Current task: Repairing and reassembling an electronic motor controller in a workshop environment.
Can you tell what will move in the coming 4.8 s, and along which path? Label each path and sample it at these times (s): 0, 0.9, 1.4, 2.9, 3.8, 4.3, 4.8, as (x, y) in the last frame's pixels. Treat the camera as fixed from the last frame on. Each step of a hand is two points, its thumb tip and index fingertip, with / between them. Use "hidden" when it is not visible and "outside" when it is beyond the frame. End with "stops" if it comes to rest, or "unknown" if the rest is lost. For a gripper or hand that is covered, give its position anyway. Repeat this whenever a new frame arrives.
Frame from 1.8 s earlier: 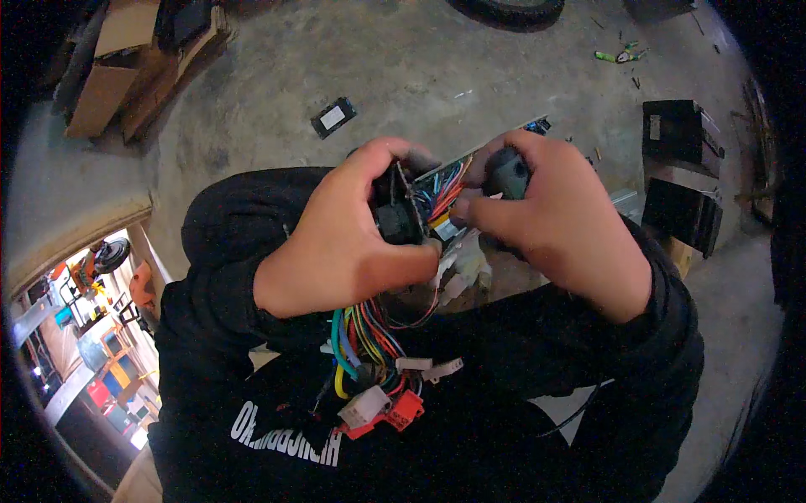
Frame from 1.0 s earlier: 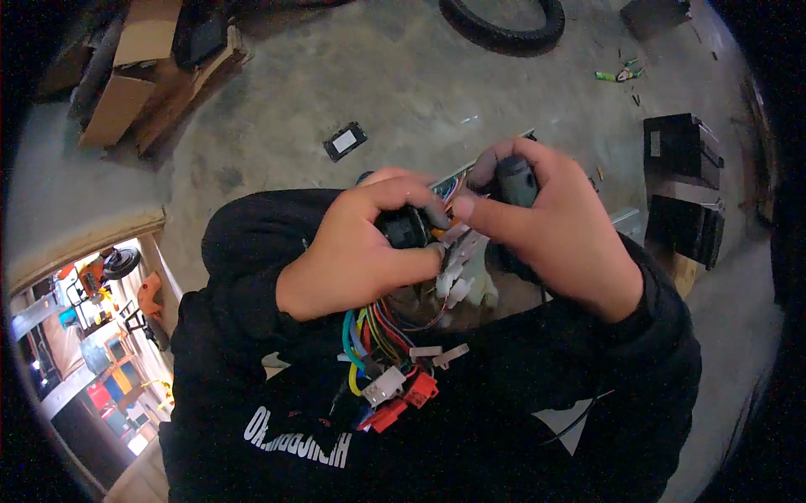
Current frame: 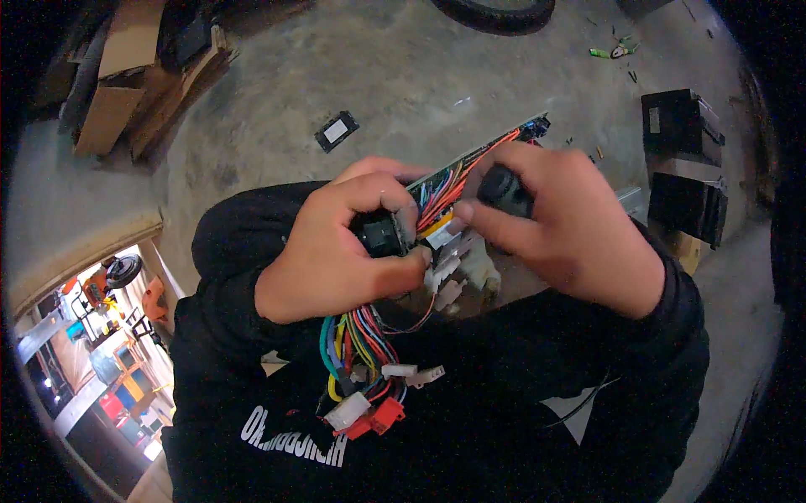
motor controller circuit board with heatsink and colored wires: (438, 211) (443, 182) (452, 172) (455, 156) (454, 152) (453, 160) (452, 163)
dark green-handled screwdriver: (501, 191) (502, 192) (501, 196) (551, 91) (539, 97) (539, 97) (530, 106)
left hand: (422, 263)/(401, 235) (439, 236)/(419, 201) (453, 249)/(435, 212) (425, 164)/(418, 155) (411, 153)/(403, 148) (414, 155)/(405, 150) (421, 161)/(411, 148)
right hand: (474, 211)/(490, 187) (463, 220)/(463, 196) (458, 207)/(458, 212) (561, 60)/(578, 46) (553, 65)/(570, 55) (551, 69)/(578, 52) (536, 89)/(576, 54)

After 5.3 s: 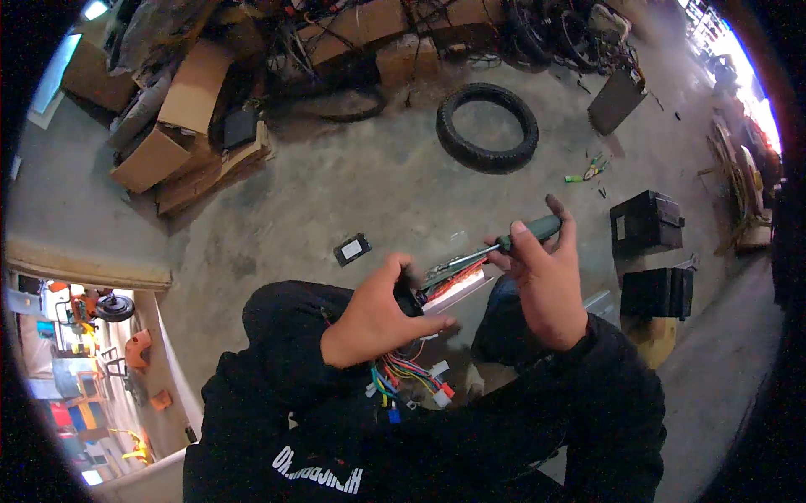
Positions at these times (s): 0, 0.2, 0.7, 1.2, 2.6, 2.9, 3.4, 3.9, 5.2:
motor controller circuit board with heatsink and colored wires: (446, 287) (446, 294) (460, 269) (481, 270) (488, 269) (483, 273) (491, 279) (490, 285) (476, 293)
dark green-handled screwdriver: (509, 241) (523, 231) (562, 192) (591, 188) (584, 202) (583, 195) (591, 205) (564, 245) (539, 249)
left hand: (447, 319)/(414, 271) (442, 331)/(413, 276) (422, 298)/(385, 260) (392, 282)/(382, 252) (414, 309)/(412, 246) (415, 313)/(409, 252) (455, 321)/(443, 266) (467, 337)/(453, 278) (454, 334)/(445, 277)
right hand: (519, 227)/(543, 202) (536, 214)/(559, 195) (582, 181)/(583, 175) (606, 179)/(594, 176) (588, 184)/(566, 183) (593, 181)/(579, 182) (600, 183)/(612, 159) (568, 232)/(614, 163) (523, 262)/(587, 177)

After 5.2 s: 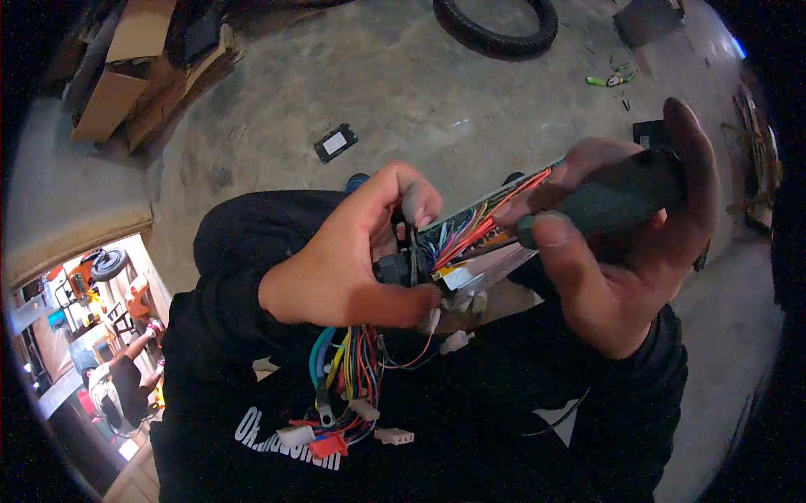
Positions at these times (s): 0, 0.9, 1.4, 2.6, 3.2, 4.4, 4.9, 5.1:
motor controller circuit board with heatsink and colored wires: (469, 245) (465, 257) (459, 264) (478, 255) (474, 245) (475, 253) (475, 245) (471, 246)
dark green-handled screwdriver: (579, 211) (584, 227) (573, 230) (502, 191) (507, 164) (510, 147) (506, 158) (509, 171)
left hand: (431, 304)/(423, 218) (431, 315)/(415, 232) (432, 315)/(417, 231) (445, 279)/(438, 222) (440, 262)/(433, 210) (440, 263)/(432, 212) (438, 255)/(428, 207) (431, 262)/(416, 204)
right hand: (547, 230)/(672, 104) (531, 255)/(681, 133) (498, 253)/(640, 123) (506, 163)/(514, 89) (516, 151)/(524, 62) (491, 147)/(522, 75) (533, 149)/(548, 50) (536, 160)/(536, 74)

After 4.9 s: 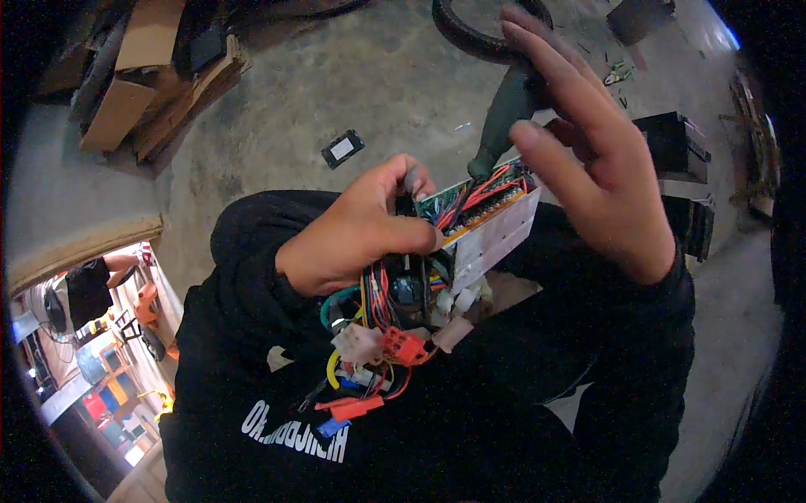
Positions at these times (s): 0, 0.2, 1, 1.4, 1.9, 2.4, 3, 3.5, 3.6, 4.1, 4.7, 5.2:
motor controller circuit board with heatsink and colored wires: (476, 226) (472, 228) (484, 240) (479, 235) (480, 235) (472, 232) (472, 239) (470, 228) (472, 230) (469, 237) (473, 239) (468, 227)
dark green-handled screwdriver: (497, 132) (502, 144) (517, 163) (486, 130) (515, 137) (528, 142) (494, 138) (508, 143) (504, 138) (495, 151) (501, 161) (512, 147)
left hand: (440, 237)/(429, 192) (434, 245)/(418, 190) (451, 254)/(435, 208) (440, 252)/(430, 197) (446, 242)/(428, 198) (438, 246)/(427, 196) (431, 262)/(428, 206) (434, 246)/(420, 195) (434, 247)/(419, 192) (437, 252)/(425, 204) (429, 262)/(418, 201) (430, 246)/(416, 192)
right hand: (523, 123)/(526, 31) (526, 132)/(518, 54) (526, 170)/(515, 73) (479, 141)/(480, 70) (510, 139)/(514, 65) (499, 130)/(539, 58) (476, 146)/(481, 100) (521, 134)/(511, 50) (504, 131)/(499, 55) (498, 121)/(508, 56) (482, 131)/(508, 99) (538, 121)/(517, 56)

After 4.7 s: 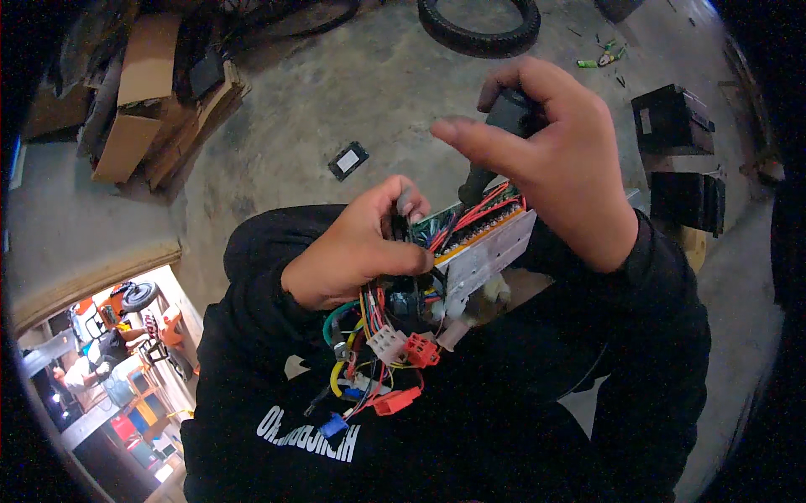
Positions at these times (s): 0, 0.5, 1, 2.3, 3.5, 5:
motor controller circuit board with heatsink and colored wires: (469, 244) (462, 232) (466, 245) (468, 246) (525, 105) (489, 137)
dark green-handled screwdriver: (486, 163) (491, 150) (478, 159) (478, 140) (537, 60) (498, 115)
left hand: (426, 271)/(411, 211) (426, 256)/(407, 203) (423, 271)/(412, 213) (432, 269)/(431, 219) (504, 111)/(495, 89) (476, 146)/(474, 118)
right hand: (463, 135)/(486, 98) (513, 119)/(484, 53) (463, 127)/(487, 103) (456, 134)/(483, 105) (551, 58)/(538, 43) (503, 115)/(503, 104)

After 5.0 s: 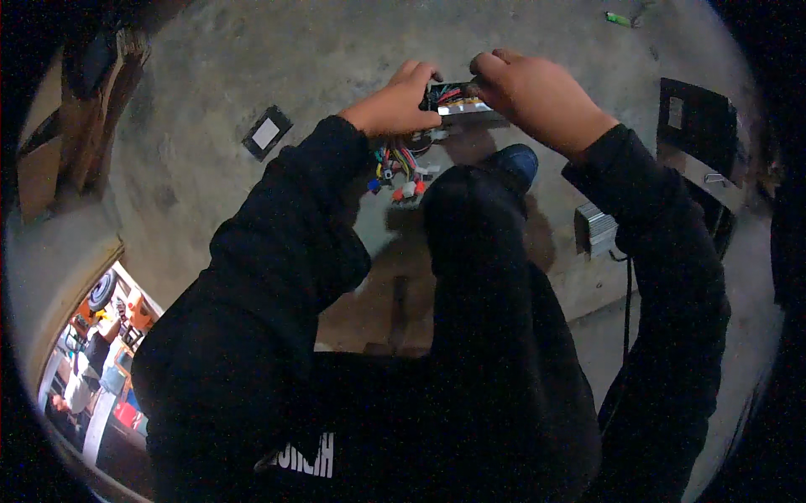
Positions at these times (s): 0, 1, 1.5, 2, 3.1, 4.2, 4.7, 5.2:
motor controller circuit board with heatsink and colored wires: (456, 103) (455, 100) (453, 101) (440, 99) (439, 102) (449, 103) (434, 101) (454, 103)
right hand: (483, 89)/(484, 70) (506, 120)/(492, 100) (480, 86)/(482, 69) (449, 76)/(486, 69) (451, 93)/(479, 84) (491, 97)/(476, 84) (469, 110)/(471, 103) (488, 81)/(481, 55)

